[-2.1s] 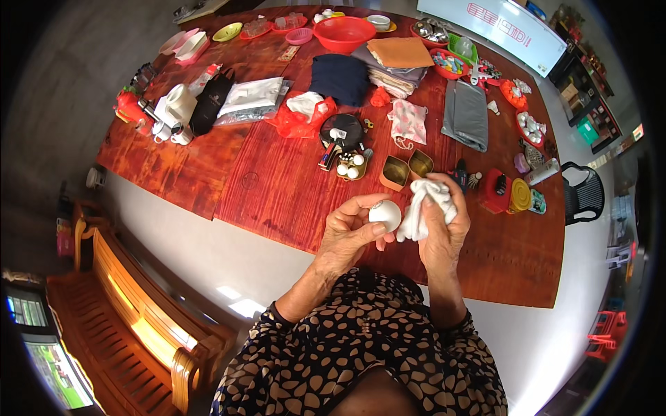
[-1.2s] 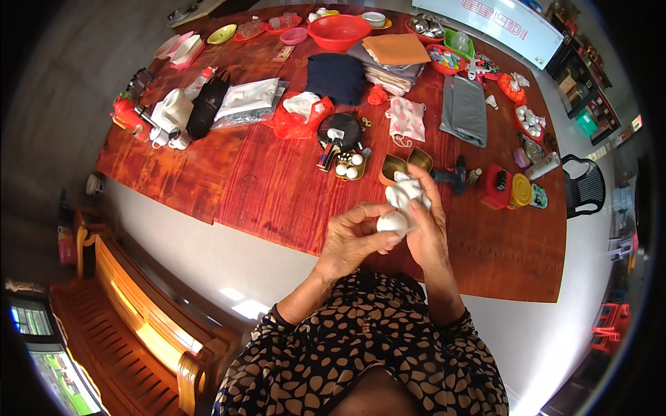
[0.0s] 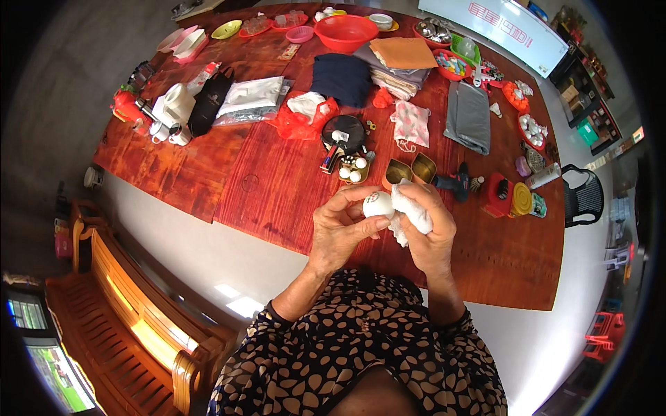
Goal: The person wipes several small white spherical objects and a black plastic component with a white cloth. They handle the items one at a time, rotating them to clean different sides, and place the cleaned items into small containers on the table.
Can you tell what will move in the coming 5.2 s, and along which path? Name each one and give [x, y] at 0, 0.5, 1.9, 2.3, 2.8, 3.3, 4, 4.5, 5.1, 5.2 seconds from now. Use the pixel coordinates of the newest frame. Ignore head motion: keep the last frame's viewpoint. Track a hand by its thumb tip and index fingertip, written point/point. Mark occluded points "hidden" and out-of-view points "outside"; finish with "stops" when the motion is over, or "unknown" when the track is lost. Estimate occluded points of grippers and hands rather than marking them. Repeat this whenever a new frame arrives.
white cloth: [410, 212] [408, 210] [411, 206] [398, 215] [402, 209] [391, 212] [403, 212] [389, 215] [378, 210] [376, 213]
white ping-pong ball: [378, 206] [380, 209] [379, 220] [368, 210] [372, 205] [366, 203] [369, 217] [364, 207] [358, 203] [355, 200]
left hand: [383, 221]/[376, 187] [387, 226]/[378, 190] [377, 242]/[377, 197] [367, 220]/[371, 187] [355, 203]/[371, 187] [362, 206]/[375, 190] [358, 222]/[371, 201] [352, 207]/[369, 198] [354, 204]/[361, 189] [352, 203]/[359, 190]
right hand: [399, 215]/[403, 188] [390, 226]/[391, 201] [402, 219]/[399, 194] [384, 226]/[380, 208] [386, 220]/[385, 200] [381, 225]/[373, 205] [400, 220]/[387, 195] [384, 225]/[375, 199] [373, 220]/[363, 198] [368, 226]/[359, 206]

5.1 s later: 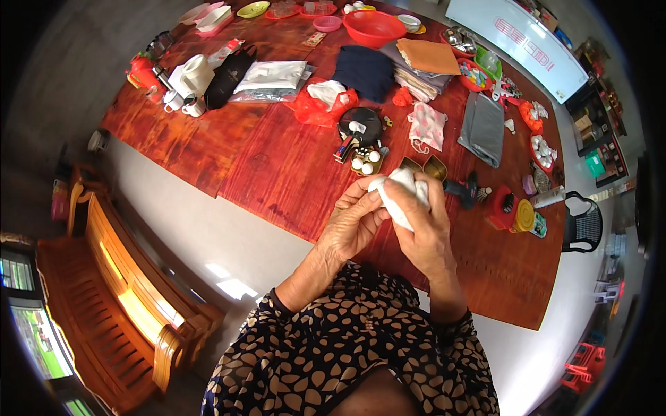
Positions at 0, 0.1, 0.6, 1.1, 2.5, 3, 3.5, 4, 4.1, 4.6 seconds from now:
white cloth: [402, 198] [399, 201] [408, 191] [364, 227] [383, 214] [404, 230] [407, 205] [423, 226] [430, 224] [451, 213]
white ping-pong ball: [379, 189] [377, 186] [377, 182] [364, 183] hidden [375, 212] [385, 200] [410, 186] [403, 189] [404, 177]
left hand: [376, 190]/[383, 177] [374, 188]/[381, 177] [351, 175]/[386, 173] [343, 178]/[370, 183] [384, 229]/[378, 201] [380, 228]/[378, 200] [381, 203]/[384, 199] [411, 190]/[405, 190] [407, 193]/[399, 192] [409, 184]/[397, 175]
right hand: [394, 207]/[391, 183] [387, 214]/[385, 190] [402, 198]/[406, 169] [363, 235]/[358, 209] [387, 227]/[374, 205] [402, 229]/[394, 206] [401, 220]/[399, 192] [417, 239]/[416, 217] [424, 238]/[425, 216] [446, 222]/[445, 206]

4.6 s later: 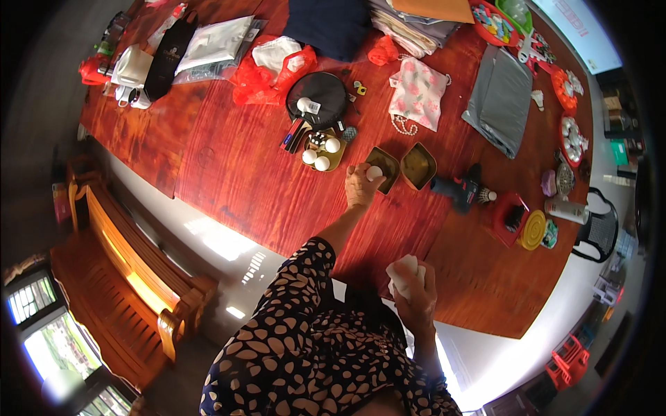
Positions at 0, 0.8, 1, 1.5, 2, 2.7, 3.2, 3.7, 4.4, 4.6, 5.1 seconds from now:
white cloth: [405, 275] [394, 262] [391, 266] [374, 255] [290, 276] [259, 332] [251, 369] [253, 382] [259, 373] [267, 366] [272, 379]
white ping-pong ball: [332, 145] [332, 145] [335, 145] [330, 165] [264, 259] [223, 329] [218, 365] [221, 367] [236, 358] [228, 356] [227, 383]
left hand: [382, 179]/[367, 166] [343, 156]/[330, 144] [342, 147]/[334, 136] [335, 170]/[329, 158] [280, 265]/[280, 229] [248, 325]/[241, 298] [244, 356]/[233, 335] [226, 351]/[243, 328] [239, 341]/[262, 324] [237, 343]/[248, 319] [248, 370]/[239, 352]
right hand: [397, 282]/[396, 267] [389, 274]/[385, 254] [386, 277]/[384, 257] [366, 265]/[369, 245] [287, 270]/[280, 255] [254, 323]/[242, 313] [248, 360]/[232, 358] [252, 366]/[233, 385] [261, 361]/[238, 377] [267, 358]/[251, 362] [260, 369]/[254, 366]

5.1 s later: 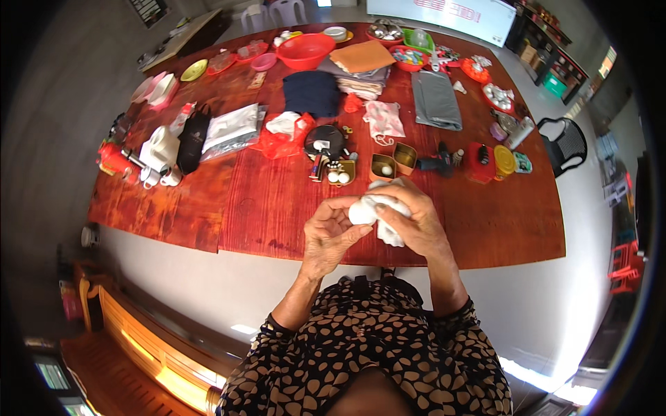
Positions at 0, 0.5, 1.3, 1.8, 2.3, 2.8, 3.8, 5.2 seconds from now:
white cloth: [390, 212] [380, 207] [364, 203] [364, 203] [360, 188] [359, 196] [352, 218] [366, 211]
white ping-pong ball: [361, 213] [356, 212] [344, 195] [337, 199] [342, 207] [345, 212] [325, 201] [346, 208]
left hand: [368, 229]/[358, 200] [363, 226]/[353, 196] [335, 201]/[346, 185] [340, 207]/[338, 180] [352, 222]/[336, 195] [356, 227]/[342, 198] [320, 209]/[329, 192] [328, 209]/[346, 197]
right hand: [378, 209]/[374, 194] [373, 201]/[368, 187] [355, 213]/[349, 193] [354, 215]/[347, 195] [354, 199]/[345, 181] [353, 205]/[345, 192] [344, 234]/[334, 213] [362, 219]/[353, 200]

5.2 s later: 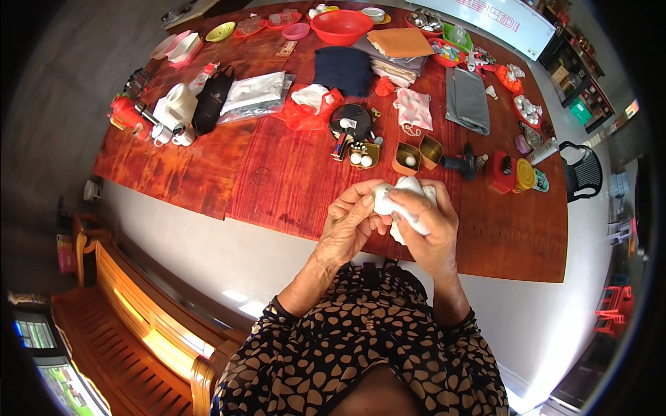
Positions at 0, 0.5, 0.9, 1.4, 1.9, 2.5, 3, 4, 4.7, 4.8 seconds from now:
white cloth: [407, 206] [407, 206] [411, 207] [427, 205] [401, 211] [401, 199] [406, 199] [406, 208] [415, 200] [409, 197]
white ping-pong ball: [383, 198] [385, 202] [391, 210] [388, 203] [379, 196] [377, 191] [384, 190] [384, 206] [386, 195] [385, 194]
left hand: [365, 195]/[383, 185] [388, 211]/[389, 185] [400, 226]/[384, 180] [393, 222]/[376, 173] [374, 201]/[376, 179] [368, 193]/[377, 185] [371, 191]/[380, 177] [392, 222]/[389, 192] [381, 202]/[386, 180] [378, 200]/[384, 179]
right hand: [399, 213]/[397, 192] [400, 215]/[396, 196] [403, 214]/[398, 197] [421, 197]/[419, 186] [396, 211]/[397, 185] [389, 212]/[387, 187] [397, 207]/[402, 184] [401, 218]/[397, 196] [406, 203]/[408, 181] [397, 204]/[401, 180]

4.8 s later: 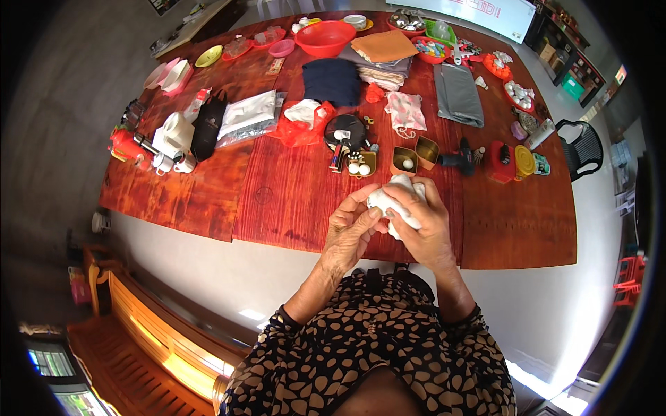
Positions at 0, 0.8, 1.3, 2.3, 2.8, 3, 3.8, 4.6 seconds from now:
white cloth: [402, 203] [408, 213] [410, 222] [408, 221] [405, 224] [397, 238] [439, 202] [451, 208]
white ping-pong ball: [379, 202] [378, 203] [382, 211] [388, 220] [388, 209] [387, 192] [420, 180] [399, 169]
left hand: [373, 209]/[377, 188] [367, 207]/[375, 190] [381, 221]/[380, 193] [395, 233]/[389, 204] [397, 225]/[384, 194] [391, 206]/[381, 183] [416, 182]/[415, 177] [405, 170]/[393, 168]
right hand: [392, 211]/[391, 187] [398, 219]/[399, 195] [406, 221]/[402, 200] [402, 206]/[398, 198] [413, 201]/[393, 195] [399, 222]/[390, 209] [436, 203]/[441, 180] [453, 206]/[449, 196]

